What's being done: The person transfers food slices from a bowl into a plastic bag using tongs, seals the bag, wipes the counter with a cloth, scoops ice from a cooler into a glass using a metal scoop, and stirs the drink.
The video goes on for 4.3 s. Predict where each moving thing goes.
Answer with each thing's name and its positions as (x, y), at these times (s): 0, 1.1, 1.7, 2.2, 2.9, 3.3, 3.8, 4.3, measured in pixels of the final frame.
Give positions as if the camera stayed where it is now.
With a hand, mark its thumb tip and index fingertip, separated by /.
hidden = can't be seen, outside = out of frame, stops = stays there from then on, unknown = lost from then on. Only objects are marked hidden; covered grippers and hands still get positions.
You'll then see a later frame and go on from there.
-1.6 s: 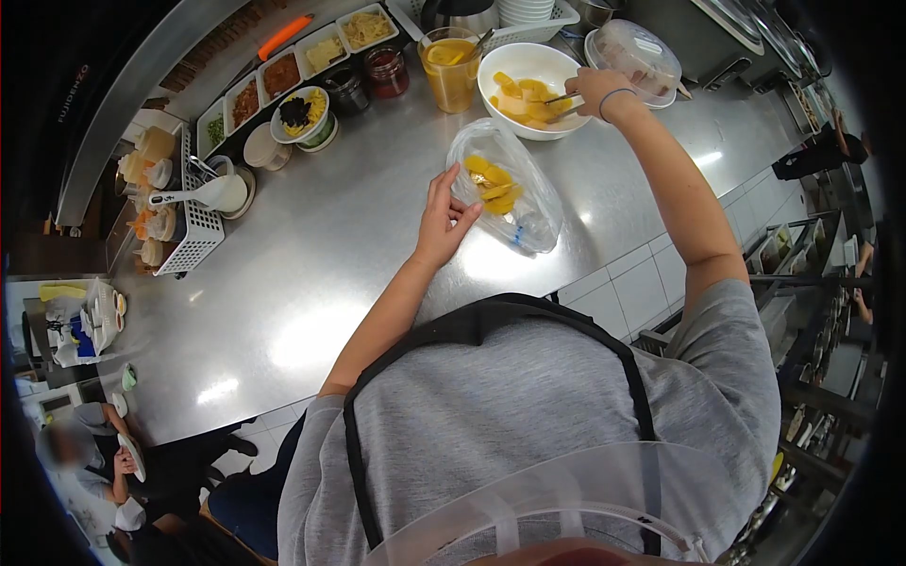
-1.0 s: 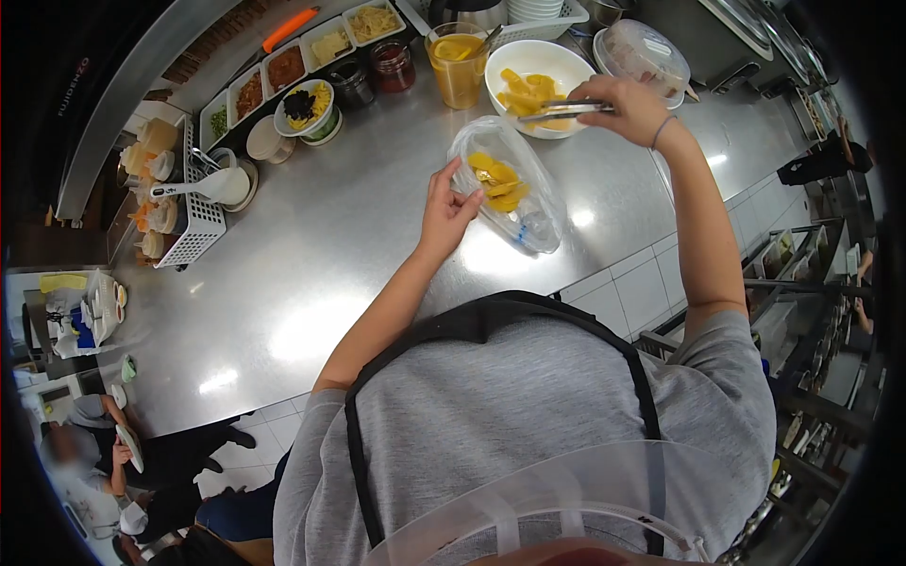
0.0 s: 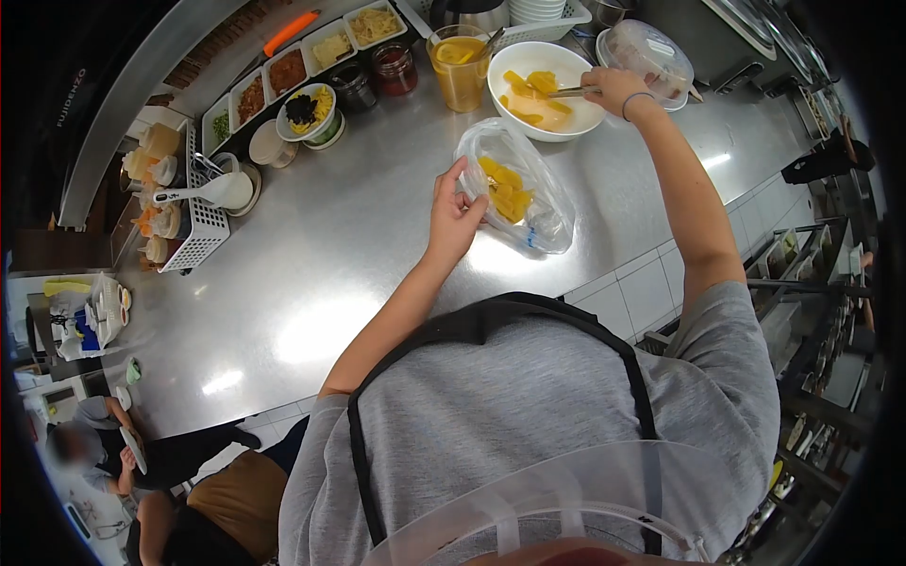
metal tongs: (572, 92) (530, 82) (548, 85) (579, 107) (547, 93) (535, 147) (569, 108) (576, 93)
right hand: (589, 98)/(586, 87) (541, 84)/(562, 94) (563, 93)/(568, 83) (599, 120)/(595, 101) (565, 101)/(563, 90) (563, 156)/(556, 137) (590, 114)/(583, 97) (599, 101)/(594, 88)

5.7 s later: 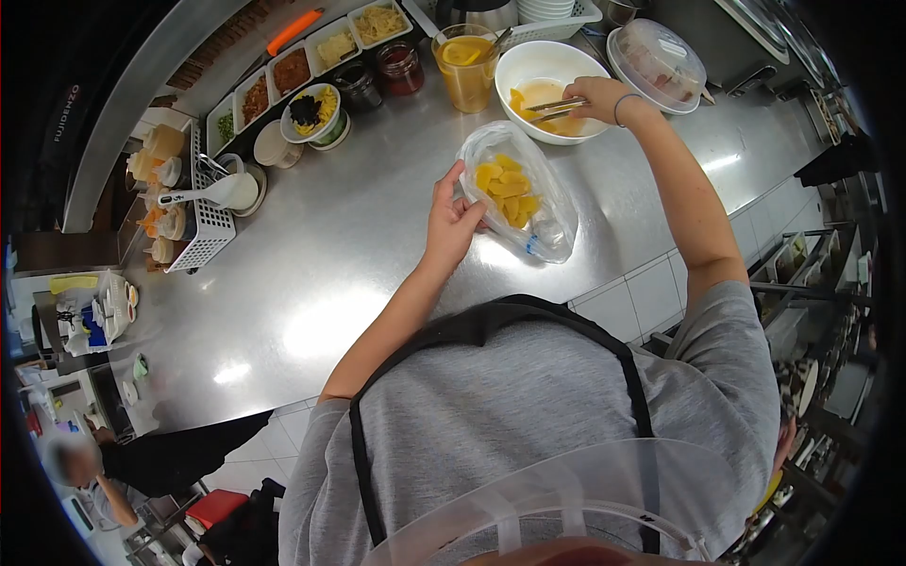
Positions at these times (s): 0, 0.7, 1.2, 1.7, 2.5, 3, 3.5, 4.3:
metal tongs: (556, 108) (574, 111) (571, 110) (587, 97) (556, 119) (562, 121) (584, 97) (588, 109)
left hand: (484, 204)/(462, 164) (485, 201)/(459, 161) (486, 203)/(460, 163) (485, 203)/(462, 163) (486, 205)/(464, 165) (502, 189)/(482, 155) (512, 177)/(493, 148) (505, 181)/(490, 152)
right hand: (574, 115)/(570, 102) (595, 122)/(582, 100) (588, 113)/(584, 103) (614, 106)/(610, 92) (570, 121)/(570, 115) (583, 123)/(584, 125) (607, 104)/(611, 102) (604, 114)/(604, 101)

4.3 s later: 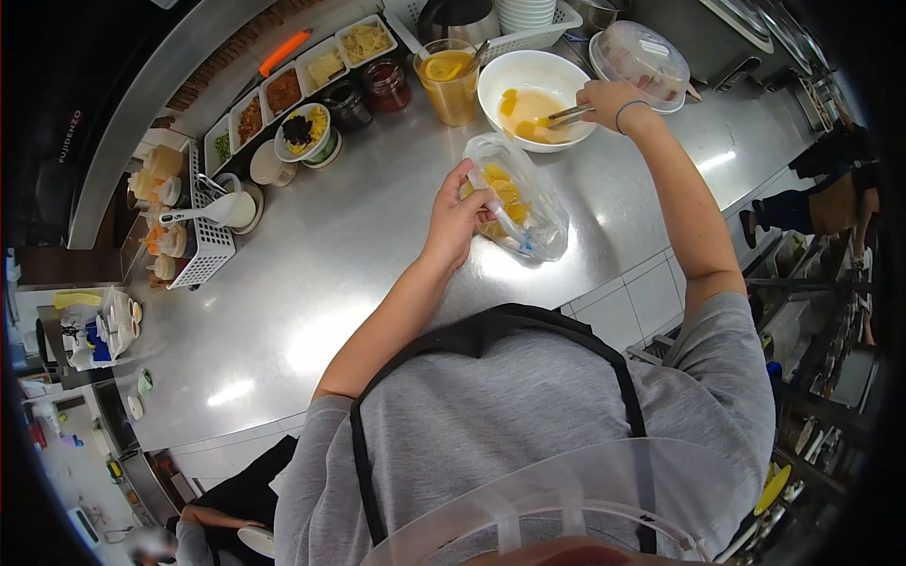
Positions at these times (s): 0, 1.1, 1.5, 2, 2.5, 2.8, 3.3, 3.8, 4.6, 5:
metal tongs: (571, 115) (545, 109) (550, 106) (545, 89) (533, 104) (540, 101) (545, 116) (552, 120) (553, 114) (539, 121)
right hand: (587, 118)/(586, 106) (566, 113)/(560, 101) (575, 113)/(569, 98) (562, 94)/(554, 76) (557, 105)/(544, 92) (559, 104)/(554, 93) (574, 121)/(562, 105) (571, 126)/(565, 112) (569, 121)/(577, 111) (557, 128)/(562, 118)

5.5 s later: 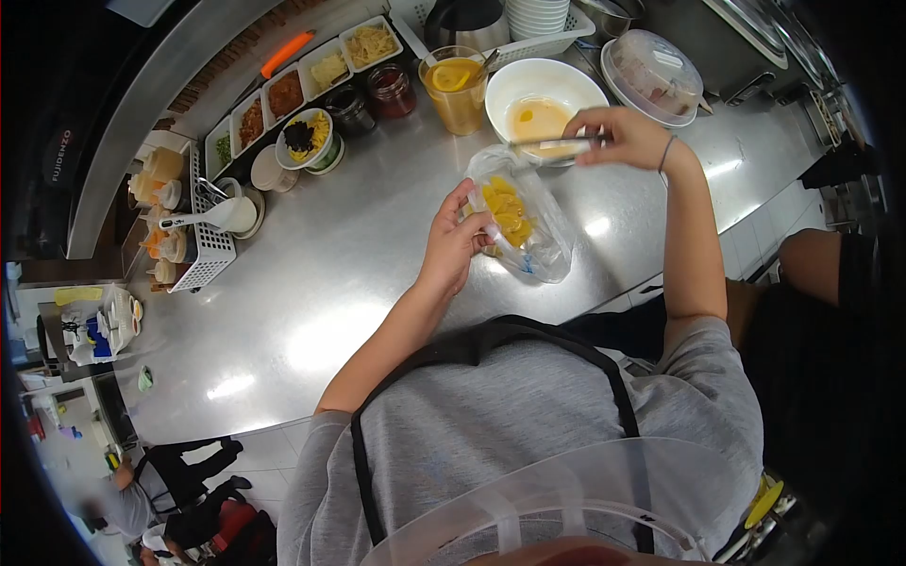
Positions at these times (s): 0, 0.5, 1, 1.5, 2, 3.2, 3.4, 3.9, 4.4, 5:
metal tongs: (555, 144) (554, 107) (551, 165) (558, 142) (563, 191) (204, 201) stops
clear plastic bag: (520, 214) (518, 214) (519, 216) (521, 215) (517, 218) (470, 261) (461, 270) (518, 226) (484, 266) (435, 254)
left hand: (487, 213)/(472, 184) (485, 215)/(471, 185) (485, 215)/(472, 185) (486, 219)/(475, 188) (483, 220)/(469, 188) (324, 387)/(294, 371) (327, 377)/(300, 359) (473, 219)/(466, 181) (490, 258)/(473, 181) (426, 272)/(437, 266)
right hand: (583, 164)/(576, 139) (571, 112)/(571, 102) (582, 177)/(573, 153) (581, 151)/(583, 139) (594, 204)/(588, 177) (195, 216)/(192, 181) (203, 251)/(188, 219) (555, 237)/(565, 216) (467, 224)/(459, 168) (499, 225)/(489, 155)

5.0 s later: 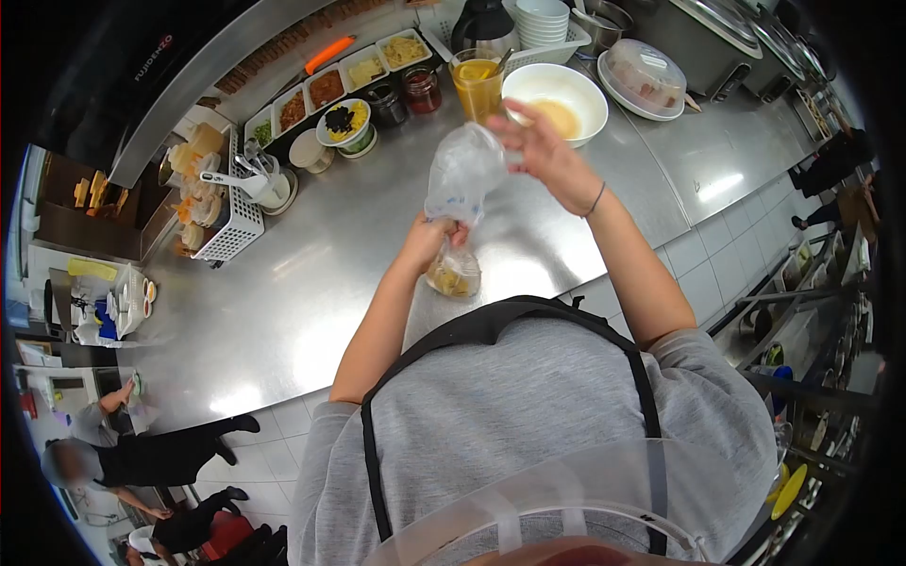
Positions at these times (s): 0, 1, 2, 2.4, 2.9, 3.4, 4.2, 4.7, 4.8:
clear plastic bag: (459, 215) (490, 266) (501, 254) (501, 266) (480, 217) (605, 99) (623, 55) stops
large white bowl: (555, 105) (555, 105) (555, 105) (555, 105) (555, 105) (555, 105) (566, 118) (474, 201) (424, 222)
left hand: (452, 226)/(462, 222) (498, 278)/(501, 269) (502, 254)/(502, 236) (502, 277)/(497, 259) (461, 207)/(460, 192) (499, 218)/(484, 177) (405, 294)/(400, 279) (347, 330)/(347, 307) (321, 335)/(327, 308)
right hand: (519, 149)/(508, 106) (534, 269)/(529, 263) (500, 234)/(512, 222) (504, 267)/(498, 236) (470, 226)/(488, 207) (621, 90)/(634, 84) (609, 129)/(605, 124) (531, 186)/(522, 175) (472, 203)/(464, 194)

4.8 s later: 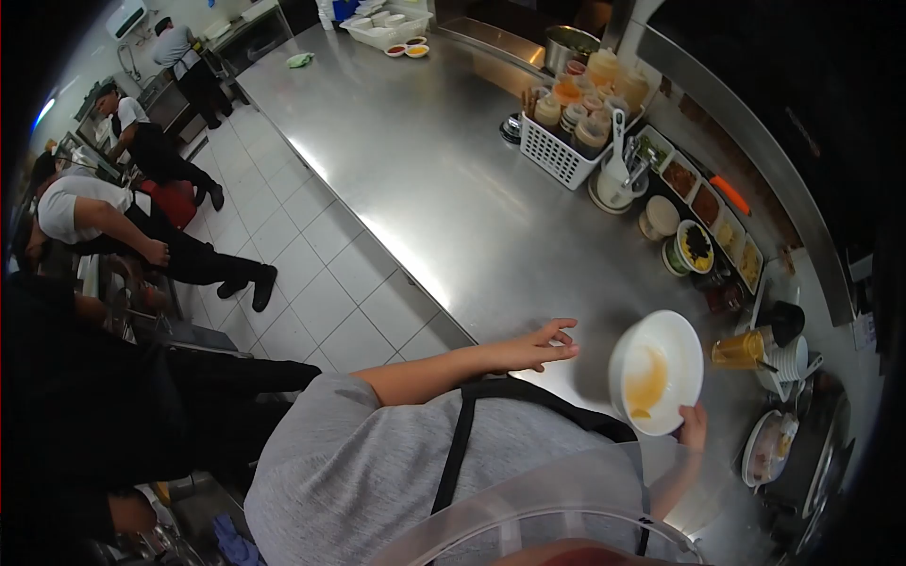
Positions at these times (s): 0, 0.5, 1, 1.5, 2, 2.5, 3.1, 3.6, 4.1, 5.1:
large white bowl: (657, 372) (477, 259) (303, 211) (240, 188) (211, 154) (201, 123) (191, 99) (199, 78) (216, 42) hidden
light green cloth: (299, 61) (299, 61) (299, 61) (299, 61) (291, 59) (297, 45) stops
left hand: (574, 351)/(574, 326) (422, 271)/(428, 254) (254, 223)/(264, 215) (211, 197)/(216, 196) (190, 156)/(196, 158) (182, 124)/(185, 127) (183, 96)/(186, 98) (190, 77)/(193, 78) (207, 42)/(210, 44) unknown
right hand: (683, 407)/(682, 392) (539, 224)/(526, 240) (365, 137)/(367, 145) (385, 83)/(390, 91) (284, 68)/(288, 64) (289, 57)/(297, 52) (222, 70)/(224, 71) (277, 64)/(278, 66) (262, 54)/(264, 55) unknown

